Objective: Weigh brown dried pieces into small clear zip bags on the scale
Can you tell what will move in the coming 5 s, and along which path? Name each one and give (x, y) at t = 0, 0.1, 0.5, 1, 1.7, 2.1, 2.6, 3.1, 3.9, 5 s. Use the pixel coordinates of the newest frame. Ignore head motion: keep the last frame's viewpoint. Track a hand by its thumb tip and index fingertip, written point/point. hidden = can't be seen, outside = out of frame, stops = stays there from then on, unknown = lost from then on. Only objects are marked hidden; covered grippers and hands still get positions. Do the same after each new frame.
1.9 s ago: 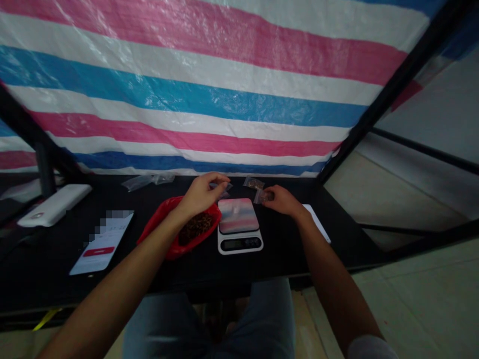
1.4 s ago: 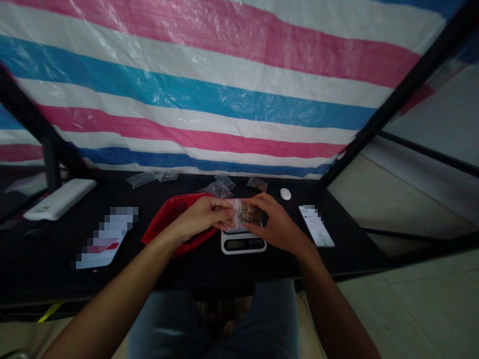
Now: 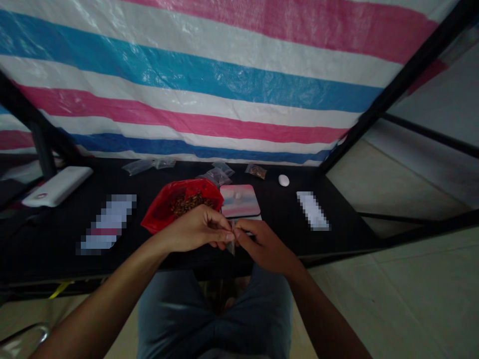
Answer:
small clear zip bag: (231, 242) (232, 244) (232, 236) (203, 207) (185, 194) (186, 195) (186, 195) (199, 180) hidden (239, 173)
small clear zip bag: (256, 172) (256, 172) (256, 172) (256, 172) (256, 172) (256, 172) (256, 172) (256, 172) (256, 172) (228, 206)
left hand: (238, 241)/(233, 244) (237, 243)/(232, 245) (231, 235)/(223, 229) (214, 213)/(214, 208) (180, 200)/(181, 189) (181, 199)/(179, 190) (186, 196)/(178, 190) (205, 185)/(211, 177) (253, 166)/(249, 166) (237, 203)/(226, 211)
right hand: (234, 231)/(241, 245) (234, 234)/(242, 246) (241, 235)/(243, 245) (253, 215)/(252, 230) (274, 209)/(272, 223) (274, 210)/(271, 222) (275, 211)/(270, 215) (274, 211)/(269, 215) (274, 207)/(269, 213) (255, 216)/(252, 230)

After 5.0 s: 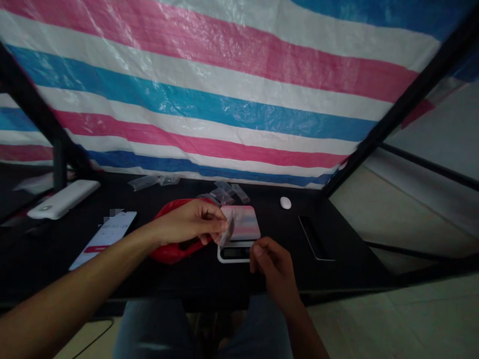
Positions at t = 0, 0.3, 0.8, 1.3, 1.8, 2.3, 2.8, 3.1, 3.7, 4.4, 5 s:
small clear zip bag: (226, 230) (221, 248) (227, 255) (220, 264) (217, 260) (189, 216) (186, 214) (189, 210) (184, 213) (199, 197) (188, 209)
left hand: (235, 228)/(224, 235) (223, 260)/(225, 267) (223, 256)/(222, 261) (222, 258)/(215, 276) (221, 288)/(225, 246) (197, 227)/(197, 216) (180, 219)/(187, 206) (179, 218)/(188, 208) (179, 222)/(185, 218) (219, 188)/(222, 194) (180, 212)/(185, 210)
right hand: (254, 243)/(251, 257) (221, 246)/(223, 264) (228, 250)/(228, 270) (221, 259)/(220, 276) (227, 259)/(227, 272) (257, 233)/(256, 249) (272, 229)/(269, 247) (272, 231)/(268, 248) stops

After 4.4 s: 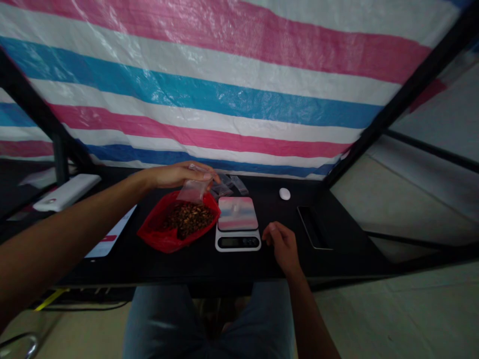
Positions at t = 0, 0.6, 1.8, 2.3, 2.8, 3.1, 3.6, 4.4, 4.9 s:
small clear zip bag: (195, 188) (185, 200) (221, 181) (230, 183) stops
left hand: (214, 179)/(218, 185) (177, 203)/(182, 201) (223, 173)/(225, 171) (225, 187)/(224, 185) unknown
right hand: (269, 222)/(265, 238) (266, 223)/(262, 239) (265, 223)/(263, 240) (313, 225)/(320, 242) (314, 234)/(335, 245) (314, 234)/(334, 244) (314, 235)/(334, 246) (270, 201)/(273, 214) (255, 187)/(257, 200)

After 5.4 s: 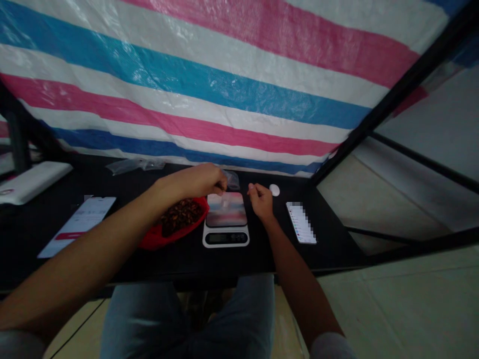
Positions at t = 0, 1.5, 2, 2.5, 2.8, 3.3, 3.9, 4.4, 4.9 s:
pinch of brown dried pieces: (221, 190) (225, 202) (225, 202) hidden hidden hidden hidden hidden hidden
left hand: (222, 192)/(224, 196) (185, 216)/(193, 210) (184, 204)/(192, 208) (226, 196)/(228, 200) (225, 196)/(226, 202) (226, 199)/(229, 201) (226, 194)/(234, 200) (227, 195)/(234, 200) (183, 212)/(194, 210)
right hand: (249, 183)/(250, 197) (246, 185)/(251, 199) (246, 186)/(250, 200) (247, 186)/(250, 199) (247, 185)/(251, 199) (247, 185)/(250, 199) (246, 185)/(250, 199) (246, 186)/(251, 200) (288, 189)/(285, 184)

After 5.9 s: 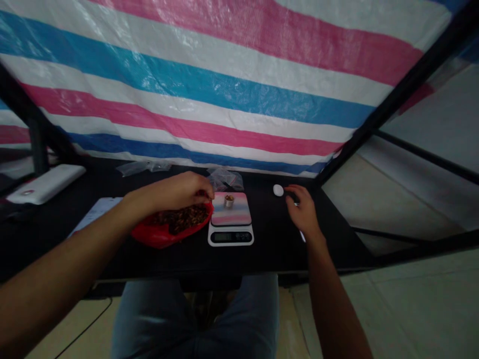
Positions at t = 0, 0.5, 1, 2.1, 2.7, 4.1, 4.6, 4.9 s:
left hand: (208, 199)/(212, 204) (229, 195)/(230, 203) (231, 194)/(233, 202) (185, 217)/(192, 215) (186, 217)/(190, 219) (206, 204)/(208, 205) (228, 195)/(229, 198) (230, 195)/(233, 201)
right hand: (288, 196)/(282, 189) (247, 185)/(243, 185) (248, 188)/(244, 185) (246, 197)/(242, 195) (261, 227)/(256, 228) (296, 221)/(314, 212) (294, 211)/(310, 202) (283, 208)/(289, 200)

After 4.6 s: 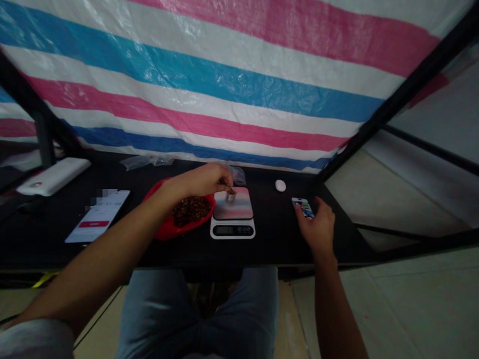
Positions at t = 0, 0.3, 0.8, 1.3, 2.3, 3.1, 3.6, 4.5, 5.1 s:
left hand: (230, 189)/(231, 192) (232, 189)/(235, 195) (234, 190)/(240, 194) (234, 186)/(242, 191) (189, 213)/(193, 214) (200, 206)/(203, 210) (235, 183)/(236, 189) (233, 187)/(235, 194) (232, 187)/(243, 189)
right hand: (295, 206)/(312, 197) (285, 202)/(291, 195) (278, 205)/(279, 199) (257, 202)/(253, 198) (248, 177)/(244, 176) (249, 181)/(246, 183) (250, 181)/(247, 183) (240, 189)/(239, 190) (241, 190)/(237, 191)

